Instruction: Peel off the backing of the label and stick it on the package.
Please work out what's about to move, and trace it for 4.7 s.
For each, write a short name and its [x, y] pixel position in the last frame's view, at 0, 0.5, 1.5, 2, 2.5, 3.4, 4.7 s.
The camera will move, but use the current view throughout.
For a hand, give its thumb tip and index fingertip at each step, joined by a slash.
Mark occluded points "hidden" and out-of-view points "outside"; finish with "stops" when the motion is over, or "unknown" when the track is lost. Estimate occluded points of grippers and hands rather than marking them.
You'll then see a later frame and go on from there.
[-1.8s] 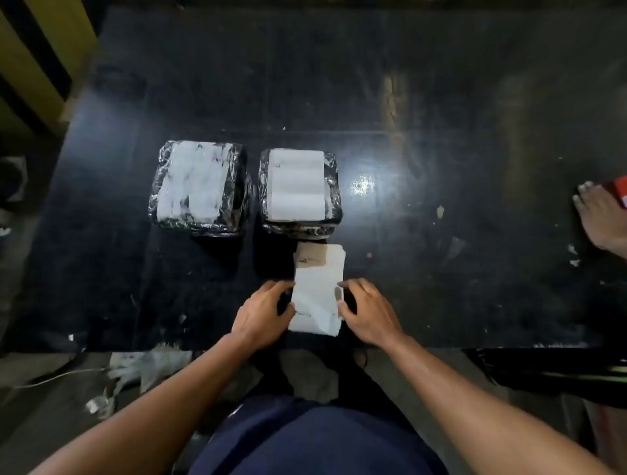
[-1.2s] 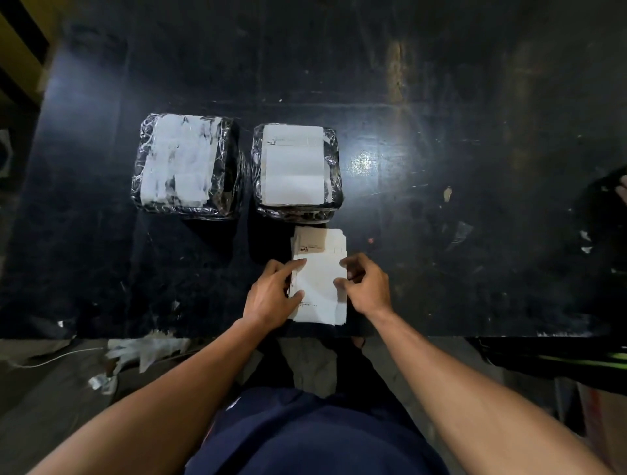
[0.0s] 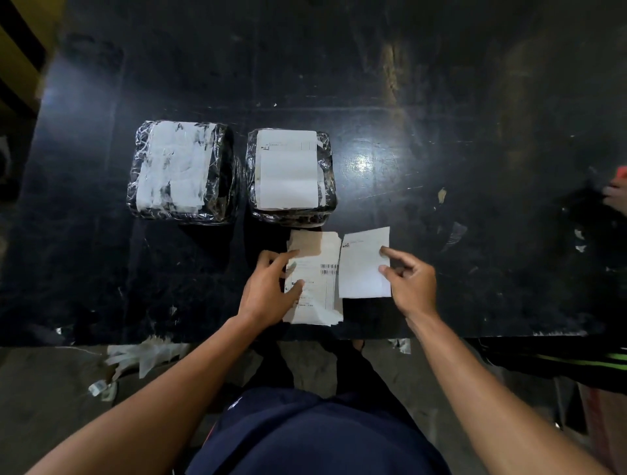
white shipping label with small logo: [364, 263] [338, 248] [296, 230] [296, 236] [335, 224] [305, 225] [271, 250]
glossy label backing sheet: hidden hidden hidden hidden hidden [325, 239] [398, 227]
left hand: [302, 281]/[296, 249] [325, 247]/[326, 218] [283, 224]/[283, 187] [283, 226]/[288, 194] [319, 240]/[309, 197] [292, 219]/[295, 197] [266, 246]/[257, 216]
right hand: [382, 269]/[384, 249] [368, 251]/[369, 230] [361, 189]/[357, 172] [350, 207]/[353, 180] [329, 221]/[342, 201] [322, 221]/[326, 200] [403, 244]/[401, 223]

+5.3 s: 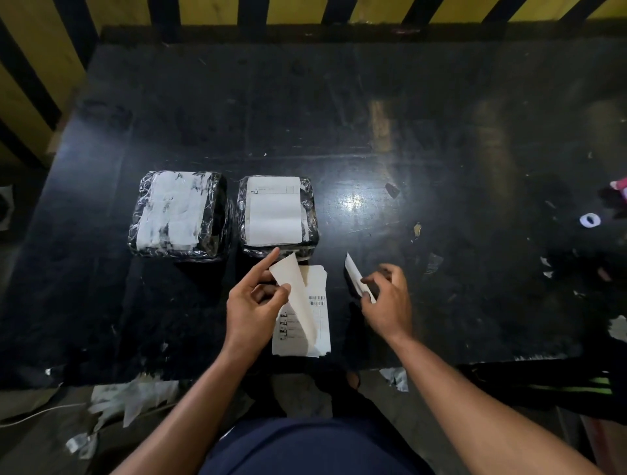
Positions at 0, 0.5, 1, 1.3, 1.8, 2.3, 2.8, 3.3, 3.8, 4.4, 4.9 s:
white shipping label with small logo: [296, 294] [293, 277] [301, 273] [295, 272] [281, 231] [274, 208] stops
glossy label backing sheet: [359, 278] [346, 279] stops
left hand: [287, 288]/[277, 250] [296, 274]/[282, 246] [278, 282]/[262, 251] [274, 275]/[266, 257] [257, 232]/[259, 220] [253, 208]/[252, 194] [254, 209]/[256, 195] [264, 225]/[264, 203] [264, 225]/[263, 201] stops
right hand: [367, 296]/[363, 284] [296, 291]/[301, 266] [322, 264]/[328, 256] [318, 270]/[312, 253] [305, 228]/[304, 211] [296, 206]/[295, 191] [295, 207]/[292, 193] [288, 221]/[283, 203] [271, 209]/[270, 176] [286, 216]/[275, 192] [282, 236]/[276, 207]

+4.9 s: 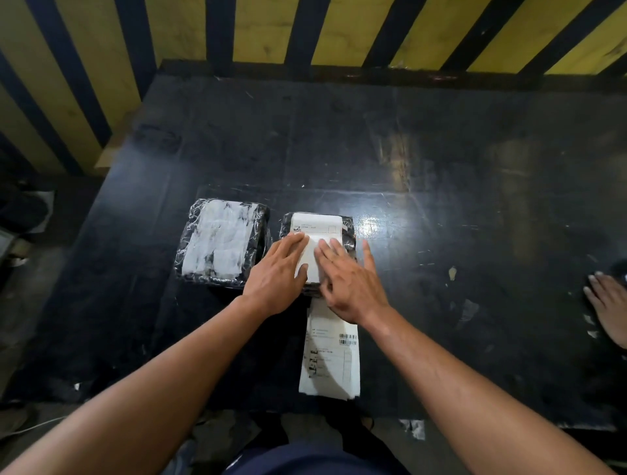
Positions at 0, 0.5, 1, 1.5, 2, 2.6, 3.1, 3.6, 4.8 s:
white shipping label with small logo: [315, 247] [315, 247] [315, 247] [315, 247] [315, 247] [315, 247] [315, 247] [316, 247] [405, 247]
black plastic-wrapped package with white label: [316, 250] [316, 250] [316, 250] [316, 250] [316, 250] [316, 250] [316, 250] [317, 250] [405, 249]
left hand: [307, 262]/[304, 234] [306, 263]/[303, 234] [318, 297]/[316, 256] [314, 302]/[314, 260] [318, 282]/[324, 243] [310, 260]/[315, 225] [316, 239]/[310, 206] [312, 266]/[295, 226] [394, 271]/[381, 226]
right hand: [324, 274]/[319, 244] [331, 320]/[324, 267] [331, 311]/[328, 257] [331, 310]/[328, 256] [328, 306]/[329, 254] [330, 304]/[328, 253] [332, 304]/[328, 253] [334, 268]/[343, 234] [419, 271]/[434, 237]

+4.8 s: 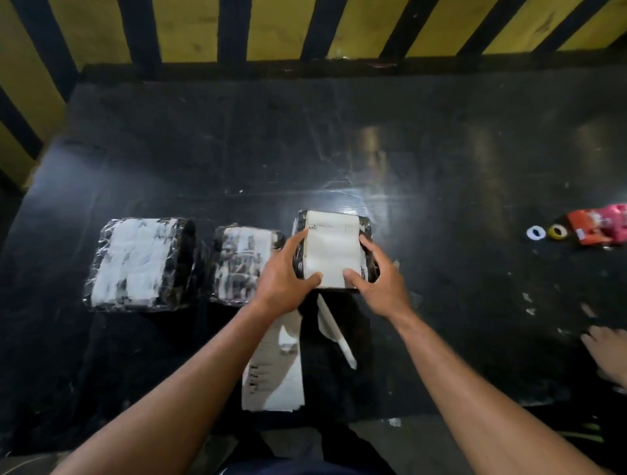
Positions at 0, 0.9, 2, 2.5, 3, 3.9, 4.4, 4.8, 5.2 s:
white shipping label with small logo: [331, 249] [424, 269] [419, 273] stops
black plastic-wrapped package with white label: [332, 251] [423, 270] [418, 275] stops
white shipping label with barcodes: [274, 368] [274, 368] [274, 368] [283, 360] [307, 355] [230, 357] [216, 366] [217, 366] [221, 359]
left hand: [321, 276]/[304, 230] [399, 297]/[389, 263] [252, 374]/[257, 344] [253, 372]/[253, 336] [254, 359]/[250, 331] [216, 344]/[217, 315] [202, 350]/[204, 323] [204, 347]/[206, 322] [212, 342]/[214, 320]
right hand: [346, 272]/[361, 236] [440, 292]/[450, 263] [292, 364]/[294, 346] [298, 356]/[301, 339] [321, 349]/[324, 329] [265, 326]/[260, 309] [268, 323]/[262, 307] [266, 327]/[262, 311] [260, 337]/[264, 316]

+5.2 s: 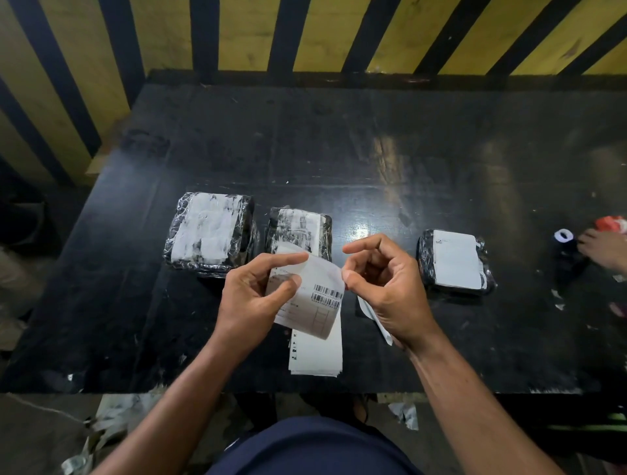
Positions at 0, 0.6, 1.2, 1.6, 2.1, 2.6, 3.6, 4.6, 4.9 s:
white shipping label with barcodes: [307, 292] [330, 283] [317, 278] [312, 273] [297, 284] [281, 298] [319, 305] [317, 285] [314, 265]
glossy label backing sheet: hidden hidden [337, 296] [336, 284] [353, 289] [392, 286] [376, 304] hidden hidden
left hand: [298, 279]/[302, 259] [327, 285]/[319, 261] [307, 277]/[310, 257] [309, 279]/[299, 259] [273, 281]/[265, 260] [275, 292]/[270, 272] [317, 306]/[309, 275] [296, 282]/[290, 262] [289, 260]/[296, 252]
right hand: [341, 274]/[346, 256] [327, 275]/[339, 264] [333, 273]/[331, 259] [330, 275]/[339, 252] [377, 290]/[383, 270] [402, 299]/[397, 278] [321, 317]/[319, 294] [341, 281]/[336, 269] [334, 260]/[330, 245]

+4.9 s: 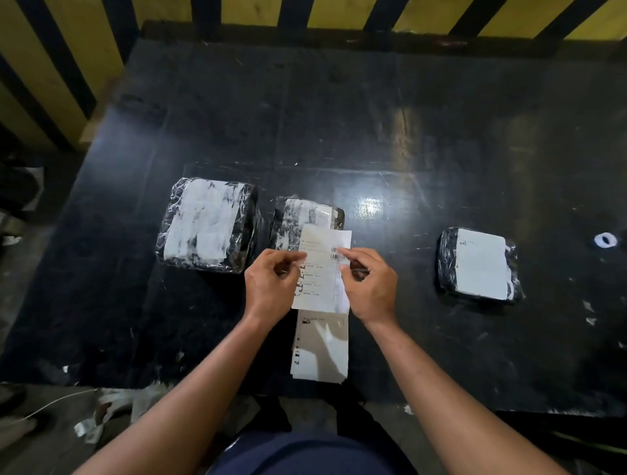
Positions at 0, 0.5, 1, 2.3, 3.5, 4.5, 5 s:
white shipping label with barcodes: [322, 269] [308, 236] stops
left hand: [294, 264]/[303, 256] [284, 231]/[290, 219] [286, 232]/[289, 220] [298, 254]/[293, 224] [295, 260]/[295, 226] [285, 284]/[291, 241] [282, 255]/[289, 215]
right hand: [345, 266]/[342, 250] [326, 235]/[326, 214] [320, 236]/[322, 213] [309, 244]/[311, 216] [321, 311]/[326, 266] [320, 295]/[315, 245] [321, 293]/[316, 245]

